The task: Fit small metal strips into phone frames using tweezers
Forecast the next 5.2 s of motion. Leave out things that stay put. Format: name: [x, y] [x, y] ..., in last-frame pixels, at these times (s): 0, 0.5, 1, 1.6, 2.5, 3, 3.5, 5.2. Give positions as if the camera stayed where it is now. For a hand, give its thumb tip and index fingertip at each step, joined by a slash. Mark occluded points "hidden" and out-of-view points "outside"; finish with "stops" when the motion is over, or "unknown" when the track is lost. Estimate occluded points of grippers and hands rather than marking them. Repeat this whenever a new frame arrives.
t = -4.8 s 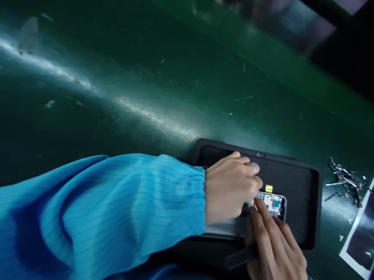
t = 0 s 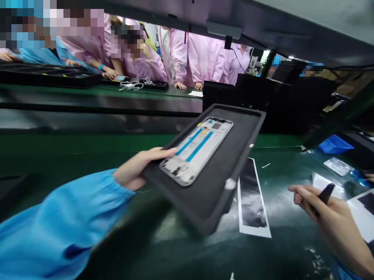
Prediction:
black tweezers: [323, 198] [256, 241] [238, 210] [213, 206] [243, 204] [242, 216] [227, 252] hidden
black foam tray: [206, 165] [179, 205] [150, 249] [150, 249] [150, 249] [150, 249] [150, 249] hidden
silver phone frame with blue strips: [197, 151] [155, 191] [109, 235] [109, 235] [109, 235] [109, 235] [109, 235] hidden
right hand: [300, 189]/[294, 198] [241, 243]/[245, 255] [226, 210]/[228, 217] [214, 202]/[219, 202] [230, 198]/[231, 205] [215, 213]/[216, 226] [191, 252]/[196, 266] unknown

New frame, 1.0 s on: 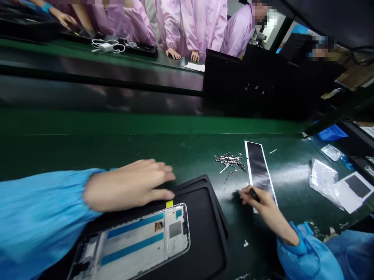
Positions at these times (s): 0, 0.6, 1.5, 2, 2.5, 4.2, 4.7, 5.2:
black tweezers: [254, 194] [224, 189] [259, 189] [273, 205] [276, 243] hidden hidden [310, 220]
left hand: [171, 194]/[176, 183] [224, 179]/[222, 175] [237, 180]/[235, 177] [252, 229]/[247, 226] [225, 254]/[223, 270] unknown
right hand: [243, 194]/[243, 200] [225, 186]/[230, 186] [247, 184]/[245, 190] [245, 202]/[243, 212] [236, 244]/[239, 254] unknown

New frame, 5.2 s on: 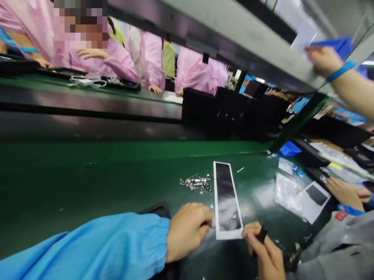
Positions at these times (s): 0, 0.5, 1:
black tweezers: [262, 235] [258, 239] [265, 247]
left hand: [206, 228]/[208, 237] [216, 254]/[219, 247] [225, 251]/[228, 246]
right hand: [250, 234]/[243, 245] [243, 237]/[244, 235] [250, 242]/[248, 241]

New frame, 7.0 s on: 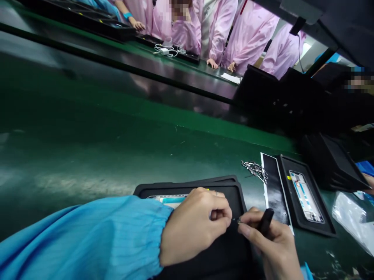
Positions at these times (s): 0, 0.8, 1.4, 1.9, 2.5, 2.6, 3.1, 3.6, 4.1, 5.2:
black tweezers: [265, 223] [237, 209] [243, 215] [243, 229] [233, 215] [231, 220] [213, 241] [202, 243] [197, 245] [202, 249]
small metal strip: [236, 220] [224, 221] [215, 222] hidden hidden hidden hidden hidden hidden hidden
left hand: [226, 220]/[226, 235] [201, 196]/[199, 208] [196, 220]/[210, 233] [196, 198]/[196, 214] [193, 196]/[190, 206] [191, 191]/[189, 202] [202, 192]/[196, 203] [202, 189]/[196, 203] [201, 188]/[196, 206] [200, 190]/[196, 205]
right hand: [241, 224]/[239, 227] [223, 214]/[220, 208] [217, 224]/[217, 228] [221, 224]/[217, 227] [218, 213]/[212, 208] [215, 217]/[211, 213] [219, 222]/[211, 214] [214, 225]/[204, 220] [213, 227]/[205, 218] [216, 226]/[205, 216]

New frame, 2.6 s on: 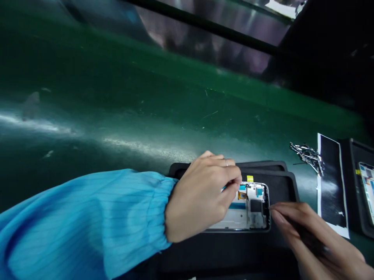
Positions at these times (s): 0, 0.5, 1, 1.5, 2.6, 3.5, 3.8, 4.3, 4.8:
black tweezers: [310, 240] [266, 243] [254, 242] [246, 239] [253, 248] [251, 247] [251, 247] [246, 243] [248, 238]
left hand: [238, 181]/[237, 194] [249, 182]/[241, 193] [250, 178]/[242, 194] [249, 178]/[243, 197] [247, 180]/[242, 195] [244, 181]/[243, 195] [247, 182]/[244, 197] [246, 181]/[242, 196] [252, 179]/[249, 185]
right hand: [273, 221]/[271, 217] [271, 220]/[260, 208] [269, 226]/[250, 212] [264, 224]/[249, 208] [269, 224]/[250, 206] [273, 226]/[248, 208] [274, 225]/[248, 207] [264, 222]/[248, 208] [263, 221]/[250, 207]

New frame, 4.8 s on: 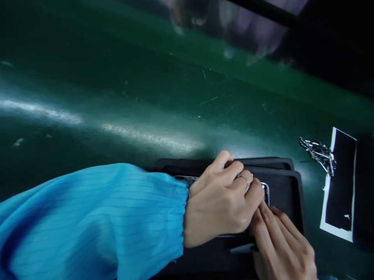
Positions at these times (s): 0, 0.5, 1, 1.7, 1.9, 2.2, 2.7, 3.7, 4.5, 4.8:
black tweezers: [244, 248] [243, 248] [243, 247] [243, 246] [243, 246] [242, 246] [242, 245] [242, 261] [240, 249] [257, 276]
left hand: [254, 183]/[250, 187] [244, 176]/[236, 192] [244, 176]/[235, 190] [239, 175]/[236, 186] [235, 177]/[233, 188] [227, 180]/[228, 181] [222, 174]/[231, 182] [238, 175]/[237, 179] [228, 177]/[230, 186] [233, 175]/[229, 184]
right hand: [262, 230]/[248, 210] [263, 227]/[248, 208] [264, 229]/[248, 209] [265, 230]/[247, 208] [261, 226]/[247, 208] [262, 227]/[247, 209] [257, 228]/[245, 209] [261, 232]/[247, 212] [258, 225]/[241, 206] [263, 234]/[246, 218]

